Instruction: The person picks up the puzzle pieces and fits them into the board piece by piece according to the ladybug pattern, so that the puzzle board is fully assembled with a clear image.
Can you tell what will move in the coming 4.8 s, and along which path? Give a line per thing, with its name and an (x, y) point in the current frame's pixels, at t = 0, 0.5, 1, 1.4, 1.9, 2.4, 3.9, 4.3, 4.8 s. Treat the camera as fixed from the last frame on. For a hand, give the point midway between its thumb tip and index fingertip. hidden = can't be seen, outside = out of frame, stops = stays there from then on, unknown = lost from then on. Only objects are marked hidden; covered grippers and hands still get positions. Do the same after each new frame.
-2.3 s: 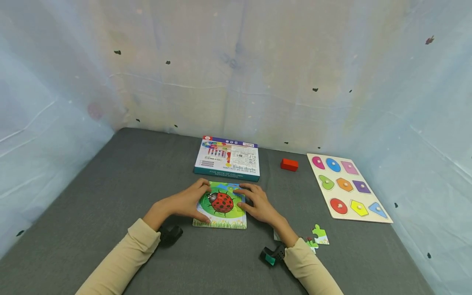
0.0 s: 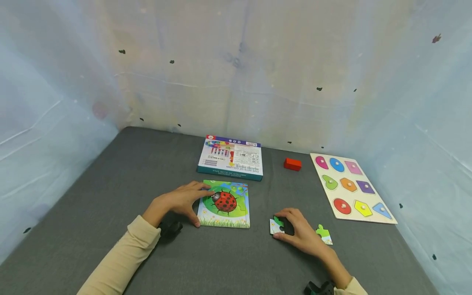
green and white jigsaw piece with dark green leaf: (277, 226) (240, 214) (212, 211) (207, 212) stops
right hand: (271, 227) (234, 216) (208, 213) (205, 214) (204, 211) (207, 207) (221, 194) (275, 211) (302, 243)

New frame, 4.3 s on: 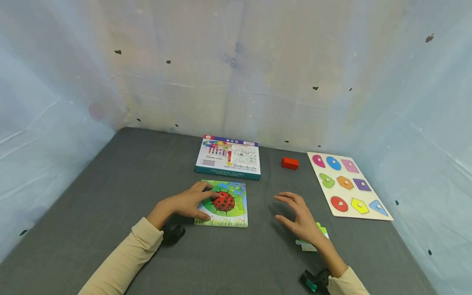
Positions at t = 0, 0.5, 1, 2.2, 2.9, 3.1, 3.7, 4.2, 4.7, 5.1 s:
green and white jigsaw piece with ladybug legs: (307, 246) (308, 242) (307, 241) (222, 216) (222, 216) (222, 216) (222, 216) (225, 218) stops
right hand: (272, 210) (300, 241) (298, 243) (217, 217) (217, 217) (216, 218) (216, 212) (224, 201) (225, 199) (233, 195)

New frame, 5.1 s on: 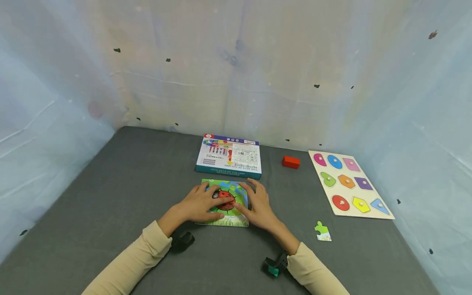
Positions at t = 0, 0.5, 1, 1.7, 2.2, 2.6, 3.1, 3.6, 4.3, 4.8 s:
light green and white jigsaw piece: (323, 232) (323, 232) (323, 232) (317, 228) (270, 213) (242, 213) (241, 213) stops
right hand: (234, 194) (284, 208) (318, 229) (313, 227) (265, 213) (236, 214) (233, 215) stops

